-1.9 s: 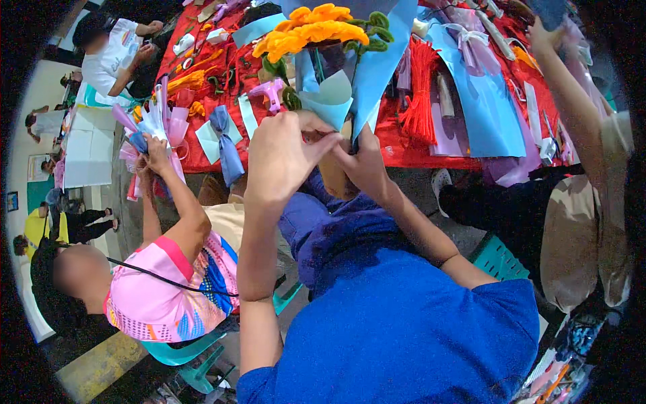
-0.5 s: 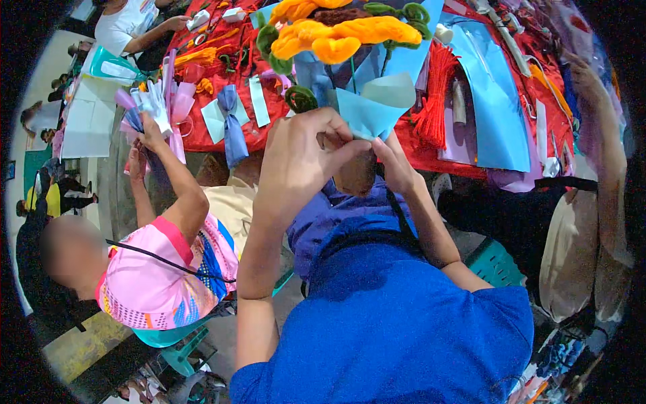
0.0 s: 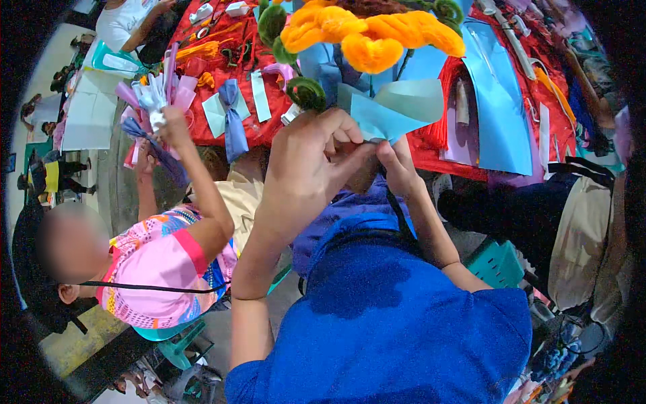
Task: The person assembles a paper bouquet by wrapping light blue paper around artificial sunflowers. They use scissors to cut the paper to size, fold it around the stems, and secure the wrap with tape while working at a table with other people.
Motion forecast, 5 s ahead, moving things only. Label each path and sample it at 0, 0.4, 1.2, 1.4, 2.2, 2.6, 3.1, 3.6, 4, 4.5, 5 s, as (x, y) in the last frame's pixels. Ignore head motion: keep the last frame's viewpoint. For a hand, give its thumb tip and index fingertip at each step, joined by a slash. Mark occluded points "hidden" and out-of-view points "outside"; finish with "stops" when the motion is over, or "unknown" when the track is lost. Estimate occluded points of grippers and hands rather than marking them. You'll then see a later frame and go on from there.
sunflower bouquet in blue wrap: (365, 73) (375, 61) (393, 60) (398, 61) (378, 66) (366, 68) (361, 64) (361, 62) (368, 69) (321, 67) (368, 65)
small folded light blue paper: (392, 111) (403, 105) (410, 101) (416, 103) (381, 108) (366, 109) (359, 104) (360, 105) (367, 117) (329, 105) (377, 80)
left hand: (366, 150)/(354, 139) (371, 151)/(364, 137) (376, 136)/(350, 131) (385, 138)/(357, 140) (373, 139)/(358, 136) (353, 145)/(344, 136) (354, 147)/(347, 142) (356, 147)/(347, 141) (350, 140)/(310, 116) (338, 131)/(324, 112) (369, 102)/(364, 97)
right hand: (375, 145)/(363, 115) (386, 136)/(370, 106) (388, 131)/(381, 110) (391, 142)/(392, 116) (377, 146)/(381, 118) (361, 151)/(371, 123) (355, 152)/(365, 125) (369, 138)/(365, 123) (379, 140)/(370, 127) (350, 121)/(345, 105) (383, 98)/(375, 93)

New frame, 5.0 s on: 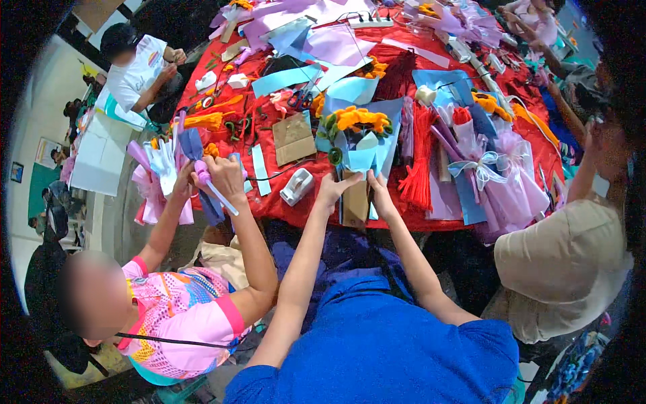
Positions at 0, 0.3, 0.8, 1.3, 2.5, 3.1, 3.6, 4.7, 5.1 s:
small folded light blue paper: (365, 156) (367, 164) (372, 171) (372, 171) (372, 171) (372, 171) (372, 171) (371, 177) (373, 170)
left hand: (359, 176)/(355, 170) (364, 183)/(353, 177) (352, 185)/(333, 177) (293, 187)/(288, 187) (277, 182)/(274, 185) (236, 130)/(255, 132) (280, 211)/(281, 210) (364, 186)/(333, 166) (365, 183)/(347, 161)
right hand: (372, 170)/(365, 165) (373, 177)/(371, 175) (377, 190)/(385, 185) (301, 195)/(299, 175) (307, 189)/(301, 172) (292, 188)/(296, 172) (300, 184)/(302, 166) (378, 188)/(380, 183) (371, 185)/(375, 182)

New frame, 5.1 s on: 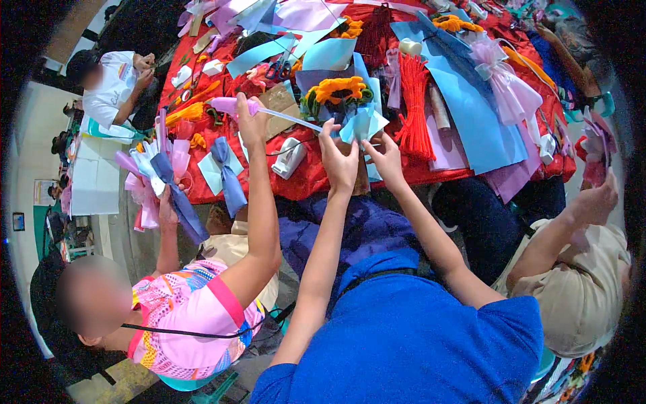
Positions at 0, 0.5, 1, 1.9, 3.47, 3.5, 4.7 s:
small folded light blue paper: (361, 125) (345, 122) (353, 120) (351, 118) (349, 119) (348, 119) (342, 125)
left hand: (356, 140)/(331, 119) (350, 145)/(326, 120) (346, 140)/(328, 123) (342, 145)/(329, 129) (335, 133)/(322, 126) (335, 131)/(323, 125) (340, 137)/(328, 129)
right hand: (363, 142)/(367, 139) (352, 146)/(356, 138) (351, 148)/(355, 134) (347, 140)/(354, 133) (355, 142)/(357, 132) (355, 143)/(356, 132) (348, 150)/(354, 133)

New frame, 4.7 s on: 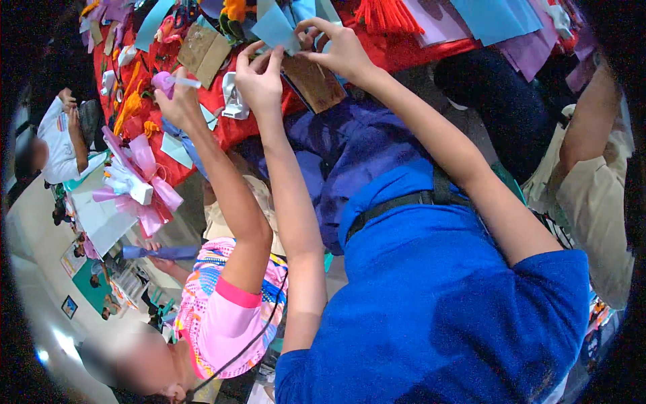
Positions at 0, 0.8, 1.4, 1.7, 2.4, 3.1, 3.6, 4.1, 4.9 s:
small folded light blue paper: (277, 30) (277, 22) (291, 23) (289, 17) (276, 25) (284, 20) (280, 20) (278, 23) (284, 24)
left hand: (280, 46)/(263, 43) (281, 49)/(255, 44) (286, 48)/(257, 47) (289, 41)/(260, 34) (279, 54)/(252, 58) (273, 46)/(253, 48) (272, 49)/(250, 50) (273, 44)/(250, 50) (288, 45)/(260, 50)
right hand: (298, 56)/(297, 32) (288, 50)/(298, 35) (303, 44)/(313, 19) (303, 47)/(307, 33) (289, 49)/(296, 38) (295, 51)/(296, 33) (300, 57)/(296, 35) (307, 54)/(299, 39) (312, 46)/(297, 25)

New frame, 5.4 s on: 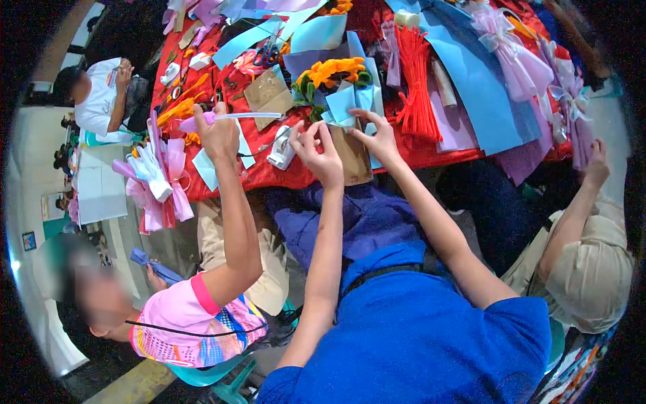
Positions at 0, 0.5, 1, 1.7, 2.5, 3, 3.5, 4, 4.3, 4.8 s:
left hand: (326, 126)/(319, 123) (337, 121)/(337, 117) (328, 120)/(307, 100) (345, 121)/(325, 106) (346, 127)/(329, 111) (346, 127)/(332, 111) (346, 127)/(322, 109) (348, 127)/(320, 108) (336, 121)/(323, 110) (345, 126)/(343, 125)
right hand: (348, 133)/(350, 113) (351, 136)/(348, 116) (350, 135)/(351, 117) (352, 133)/(353, 122) (354, 128)/(358, 121) (353, 122)/(359, 117) (346, 115)/(357, 107) (355, 132)/(358, 121) (351, 133)/(354, 123) (348, 135)/(354, 123)

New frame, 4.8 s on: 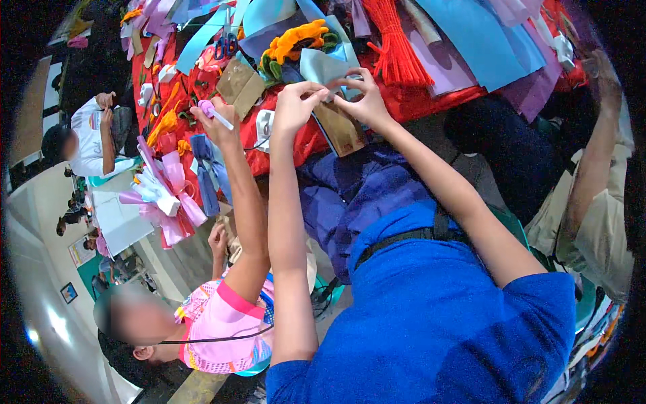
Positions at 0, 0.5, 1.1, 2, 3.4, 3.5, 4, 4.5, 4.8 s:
left hand: (324, 92)/(323, 90) (318, 89)/(321, 90) (330, 91)/(329, 92) (330, 90)/(322, 91) (322, 95)/(313, 100) (321, 97)/(313, 101) (313, 102)/(312, 101) (320, 100)/(312, 99) (320, 103)/(311, 96)
right hand: (331, 100)/(334, 85) (330, 104)/(332, 86) (338, 101)/(334, 84) (336, 96)/(333, 85) (343, 93)/(336, 82) (345, 93)/(335, 82) (343, 94)/(331, 85) (335, 103)/(332, 93) (320, 119)/(308, 114)

